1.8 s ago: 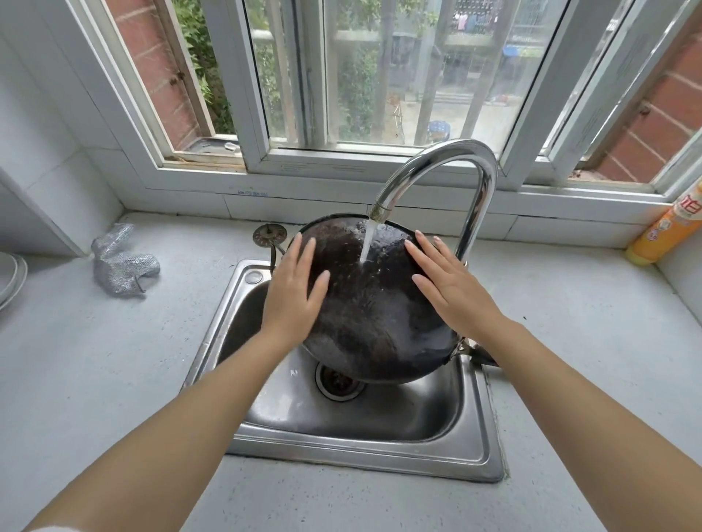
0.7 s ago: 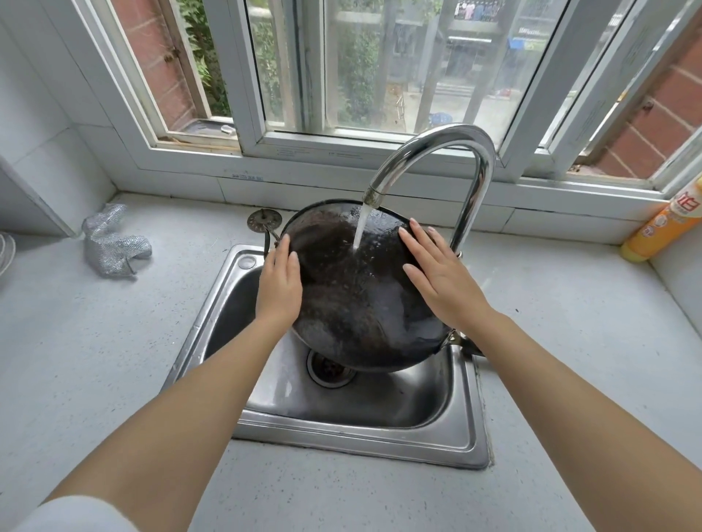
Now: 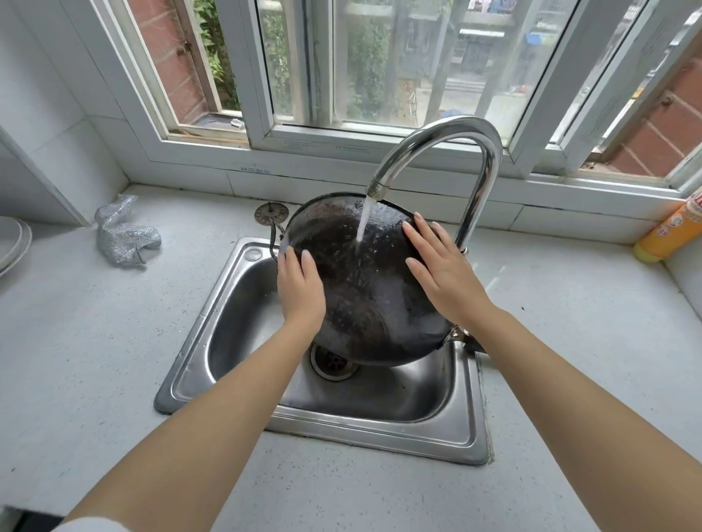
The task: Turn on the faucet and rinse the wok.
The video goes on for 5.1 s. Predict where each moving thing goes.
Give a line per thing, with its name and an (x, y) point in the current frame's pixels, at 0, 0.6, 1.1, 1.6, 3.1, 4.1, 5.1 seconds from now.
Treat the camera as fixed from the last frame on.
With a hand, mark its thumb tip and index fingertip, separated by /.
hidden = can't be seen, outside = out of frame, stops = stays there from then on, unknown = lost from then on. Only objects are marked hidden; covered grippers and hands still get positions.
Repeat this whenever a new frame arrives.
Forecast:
black wok with long handle: (369, 280) (375, 282) (368, 289) (364, 280) (354, 305) (355, 334) (344, 354)
left hand: (303, 251)/(286, 242) (337, 228)/(318, 199) (333, 217)/(327, 192) (319, 204)/(316, 185) (284, 240)/(290, 250) (276, 279)/(278, 267) (243, 326)/(263, 302)
right hand: (409, 257)/(405, 222) (414, 262)/(420, 219) (431, 259)/(415, 271) (426, 237)/(409, 242) (394, 239)/(418, 274) (399, 316)/(447, 330) (428, 361)/(430, 351)

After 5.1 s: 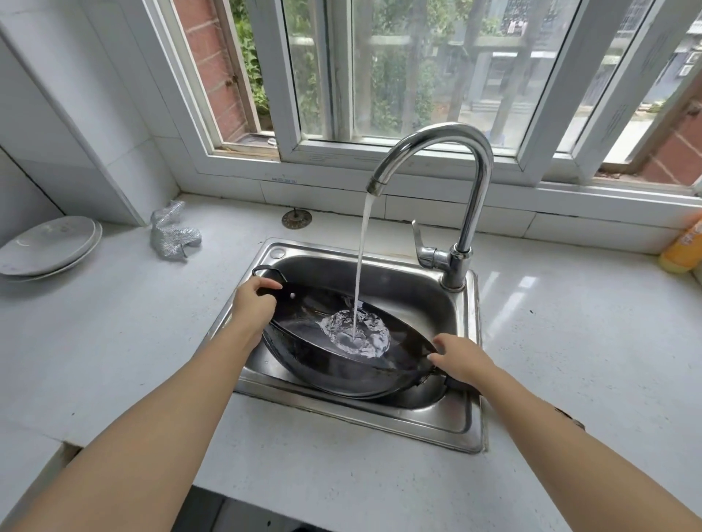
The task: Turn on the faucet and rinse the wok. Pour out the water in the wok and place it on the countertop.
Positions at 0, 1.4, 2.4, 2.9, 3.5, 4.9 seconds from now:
chrome faucet lever: (419, 241) (419, 241) (419, 241) (418, 235) (416, 227) (423, 237)
left hand: (261, 308)/(280, 287) (262, 315)/(274, 299) (280, 307)/(283, 298) (273, 308)/(279, 301) (271, 311)/(282, 305) (269, 310)/(281, 307)
right hand: (429, 353)/(433, 345) (430, 352)/(429, 337) (429, 286)/(419, 250) (421, 255)/(406, 220) (423, 260)/(405, 226) (432, 296)/(431, 289)

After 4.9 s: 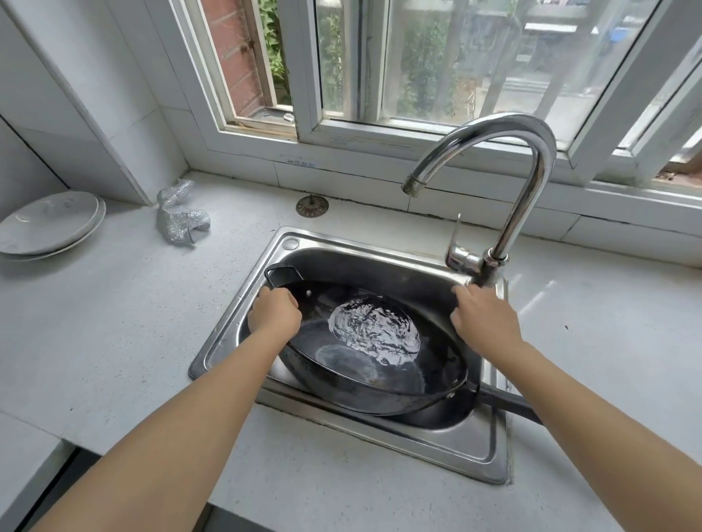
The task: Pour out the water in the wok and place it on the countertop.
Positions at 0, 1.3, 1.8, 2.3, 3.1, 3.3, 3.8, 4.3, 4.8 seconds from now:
black wok with long handle: (371, 349) (365, 356) (352, 357) (319, 342) (305, 313) (302, 312) (295, 322) (297, 325) (304, 324)
left hand: (281, 310)/(293, 306) (294, 338)/(279, 323) (280, 304)/(282, 290) (258, 272)/(260, 260) (270, 228)/(274, 215) (279, 220)/(287, 205) (290, 211)/(300, 201) (300, 213)/(303, 202) (309, 208)/(309, 197)
right hand: (461, 307)/(459, 298) (474, 393)/(474, 388) (456, 424)/(457, 426) (405, 429)/(410, 425) (357, 409)/(370, 422) (352, 406)/(363, 422) (335, 414)/(353, 441) (329, 419)/(349, 446) (334, 420)/(353, 444)

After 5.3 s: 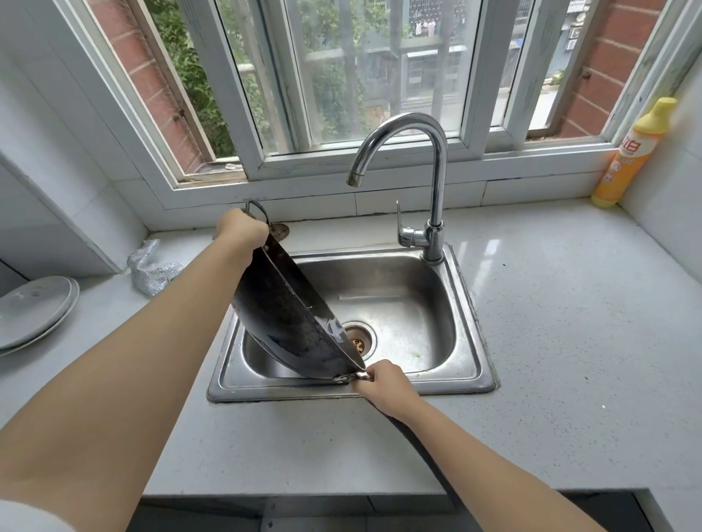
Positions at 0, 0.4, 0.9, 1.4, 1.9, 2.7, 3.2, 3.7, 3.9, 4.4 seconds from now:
black wok with long handle: (294, 314) (302, 304) (308, 323) (324, 326) (311, 354) outside outside hidden hidden hidden
left hand: (252, 238)/(255, 236) (221, 289)/(230, 255) (228, 370)/(223, 315) (248, 387)/(236, 329) (220, 421)/(217, 350) outside/(178, 494) outside unknown
right hand: (356, 384)/(374, 390) (380, 377)/(391, 371) (413, 383)/(404, 351) (425, 375)/(418, 336) (423, 427)/(422, 379) outside unknown

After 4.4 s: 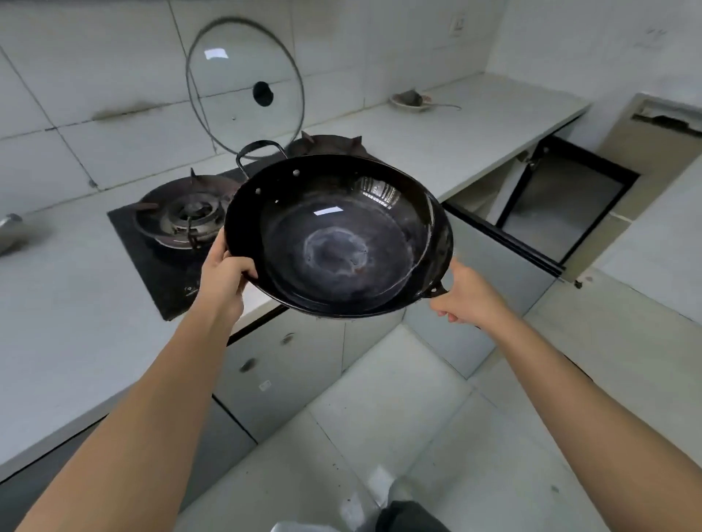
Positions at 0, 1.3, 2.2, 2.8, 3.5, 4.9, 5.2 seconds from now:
black wok with long handle: (338, 236) (644, 216) outside (695, 133) (587, 95) (437, 97) (426, 107)
left hand: (255, 282)/(251, 222) (553, 222)/(566, 181) (635, 171)/(645, 144) (648, 147)/(636, 123) (558, 115)/(550, 90) (434, 123)/(412, 106) (426, 127)/(401, 114)
right hand: (437, 305)/(434, 271) outside outside outside (625, 125)/(622, 110) (470, 110)/(459, 102) (460, 121)/(448, 110)

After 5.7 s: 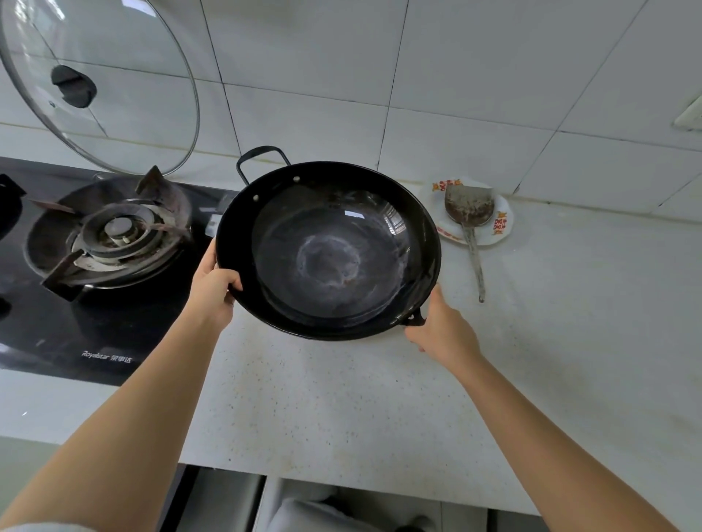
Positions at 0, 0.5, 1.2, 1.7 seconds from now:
left hand: (239, 295)/(242, 233) (278, 302)/(254, 286) (271, 314)/(242, 285) (251, 288)/(241, 251)
right hand: (403, 326)/(429, 278) (417, 351)/(420, 301) (421, 293)/(447, 266) (406, 293)/(433, 268)

